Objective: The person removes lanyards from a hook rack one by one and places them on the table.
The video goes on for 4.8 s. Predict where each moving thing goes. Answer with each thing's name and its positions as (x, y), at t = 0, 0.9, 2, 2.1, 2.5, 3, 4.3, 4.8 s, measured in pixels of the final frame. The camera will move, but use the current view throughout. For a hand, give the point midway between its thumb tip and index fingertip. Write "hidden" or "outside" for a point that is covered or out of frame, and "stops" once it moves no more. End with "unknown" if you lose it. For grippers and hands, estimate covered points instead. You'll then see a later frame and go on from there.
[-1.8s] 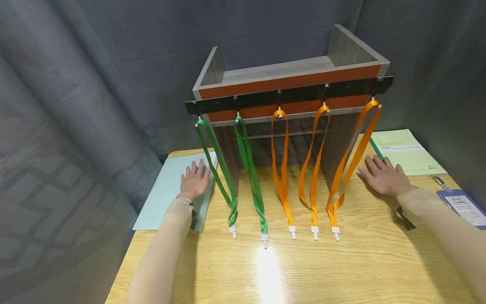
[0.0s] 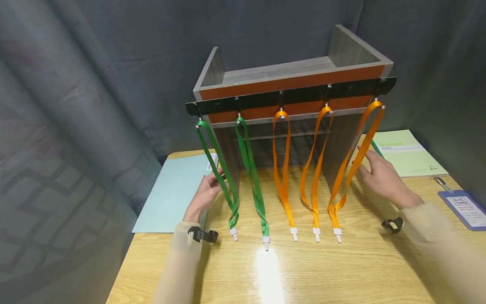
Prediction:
right hand: (363, 156) (382, 132) (383, 123) (382, 123) (381, 121) (379, 121) (393, 113) (389, 121)

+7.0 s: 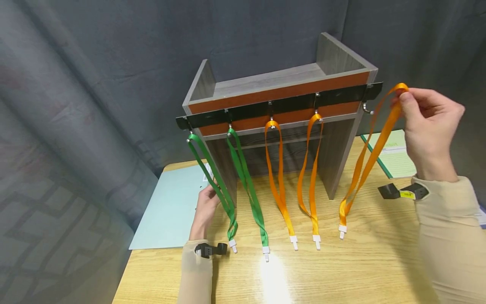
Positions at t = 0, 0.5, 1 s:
orange lanyard: (372, 156) (382, 137) (388, 126)
right hand: (408, 92) (422, 72) (425, 55)

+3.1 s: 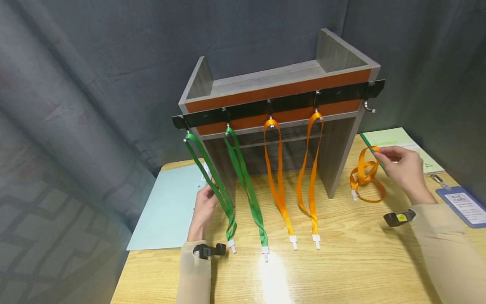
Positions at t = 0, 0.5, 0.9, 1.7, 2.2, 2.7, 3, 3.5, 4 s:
orange lanyard: (367, 175) (365, 181) (365, 184) stops
orange lanyard: (311, 180) (311, 180) (311, 180) (311, 180) (311, 180) (311, 179) (313, 179) (321, 179) (334, 178)
right hand: (385, 153) (378, 170) (378, 172) (353, 156) (329, 137) (321, 132) (323, 131) (334, 125) (352, 112)

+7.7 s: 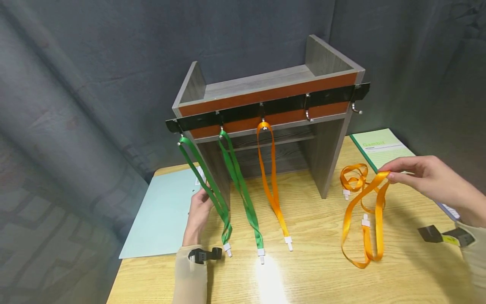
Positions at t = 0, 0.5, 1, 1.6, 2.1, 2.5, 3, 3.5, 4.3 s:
orange lanyard: (369, 220) (365, 231) (361, 236) (358, 237) (346, 243) stops
right hand: (390, 176) (374, 203) (363, 226) (365, 232) (338, 204) (299, 165) (280, 148) (273, 146) (278, 137)

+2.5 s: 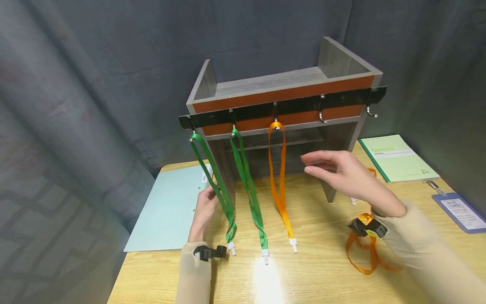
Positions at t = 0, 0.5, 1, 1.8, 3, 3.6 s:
orange lanyard: (279, 187) (279, 187) (279, 187) (286, 185) (305, 181) (310, 175)
right hand: (309, 166) (291, 149) (284, 146) (291, 138) (312, 130) (323, 117)

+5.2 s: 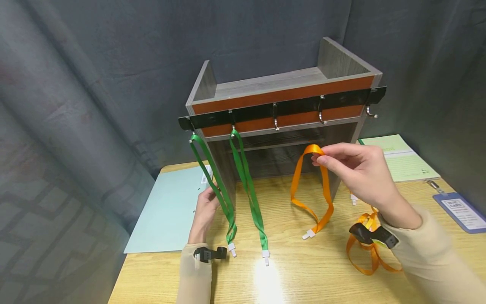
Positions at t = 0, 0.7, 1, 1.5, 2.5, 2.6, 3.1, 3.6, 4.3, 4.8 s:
orange lanyard: (320, 191) (324, 195) (322, 199) (321, 208) (320, 217) (320, 217) (322, 221) stops
right hand: (323, 160) (340, 167) (338, 177) (333, 194) (326, 198) (325, 199) (334, 204) (339, 213) (337, 210) (281, 181)

